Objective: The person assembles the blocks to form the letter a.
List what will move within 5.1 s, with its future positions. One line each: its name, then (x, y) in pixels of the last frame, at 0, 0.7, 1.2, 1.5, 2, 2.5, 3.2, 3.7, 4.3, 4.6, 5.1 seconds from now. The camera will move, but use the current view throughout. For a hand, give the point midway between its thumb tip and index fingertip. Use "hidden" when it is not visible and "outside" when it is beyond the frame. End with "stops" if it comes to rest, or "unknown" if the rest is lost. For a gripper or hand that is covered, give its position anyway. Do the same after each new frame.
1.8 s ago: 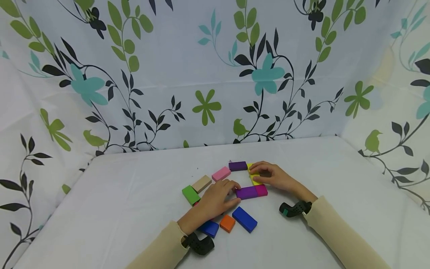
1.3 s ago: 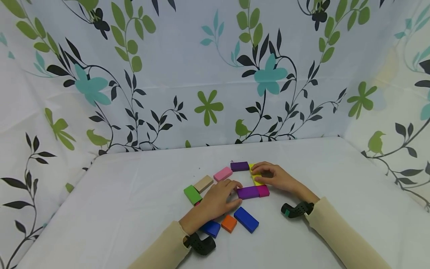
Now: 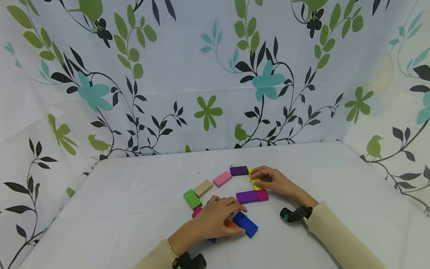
blue rectangular block: (245, 224) (242, 223) (235, 223) (231, 220) (226, 214) (226, 210) (227, 204) stops
green rectangular block: (192, 200) (192, 200) (192, 200) (187, 197) (180, 196) stops
left hand: (242, 221) (237, 222) (231, 221) (227, 219) (219, 214) (219, 212) (221, 207) (221, 206) (220, 205) (220, 205) (215, 207)

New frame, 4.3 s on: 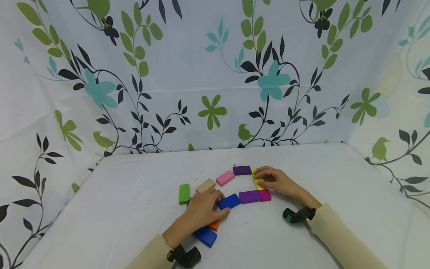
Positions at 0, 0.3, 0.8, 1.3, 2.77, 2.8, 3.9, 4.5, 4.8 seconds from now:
plum purple rectangular block: hidden hidden hidden (201, 206) (198, 204) (199, 204) (218, 209) (229, 221) (231, 225)
magenta rectangular block: (198, 219) (198, 219) (198, 219) (198, 219) (198, 219) (198, 219) hidden hidden (188, 216)
left hand: (223, 204) (223, 204) (217, 206) (205, 206) (200, 206) (200, 206) (220, 209) (230, 221) (232, 225)

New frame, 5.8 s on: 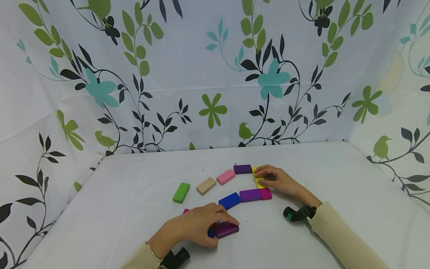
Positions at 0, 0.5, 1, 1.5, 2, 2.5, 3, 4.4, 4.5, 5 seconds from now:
blue rectangular block: (211, 234) (211, 234) (211, 234) (211, 234) (211, 234) (211, 234) (211, 234) (201, 237) (201, 237) (208, 240)
plum purple rectangular block: (226, 229) (226, 230) (224, 231) (220, 227) (220, 224) (221, 222) stops
left hand: (226, 232) (224, 232) (225, 231) (219, 228) (219, 224) (219, 222) (217, 219) (201, 238) (202, 238) (207, 241)

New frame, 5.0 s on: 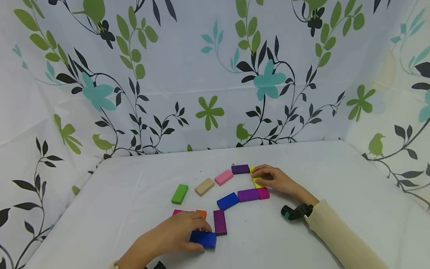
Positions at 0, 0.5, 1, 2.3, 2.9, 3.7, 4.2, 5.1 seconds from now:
blue rectangular block: (204, 239) (215, 243) (228, 245) (239, 242) stops
left hand: (205, 241) (216, 244) (228, 247) (240, 244) (241, 242) (219, 216) (204, 202) (201, 189)

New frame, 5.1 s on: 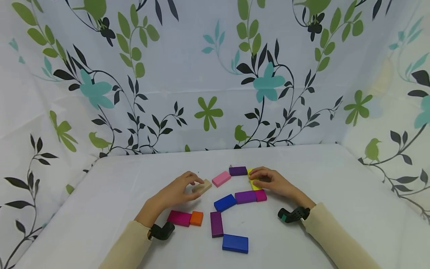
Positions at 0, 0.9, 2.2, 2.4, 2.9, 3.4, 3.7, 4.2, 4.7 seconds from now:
natural wood block: (202, 187) (201, 189) (201, 193) (202, 193) (206, 195) (221, 195) (229, 195) (244, 198) (256, 199)
left hand: (199, 190) (200, 192) (202, 194) (203, 194) (207, 195) (221, 195) (229, 196) (243, 198) (256, 200)

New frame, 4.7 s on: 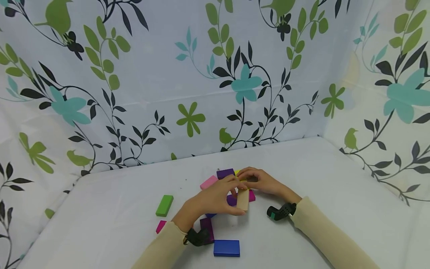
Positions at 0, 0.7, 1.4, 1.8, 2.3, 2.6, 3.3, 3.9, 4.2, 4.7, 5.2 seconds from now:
natural wood block: (243, 200) (251, 204) (252, 209) (251, 212) (252, 212) (253, 213) stops
left hand: (242, 201) (251, 206) (252, 210) (248, 213) (247, 213) (248, 213) (250, 213) (252, 213) (249, 212) (240, 215) (234, 216)

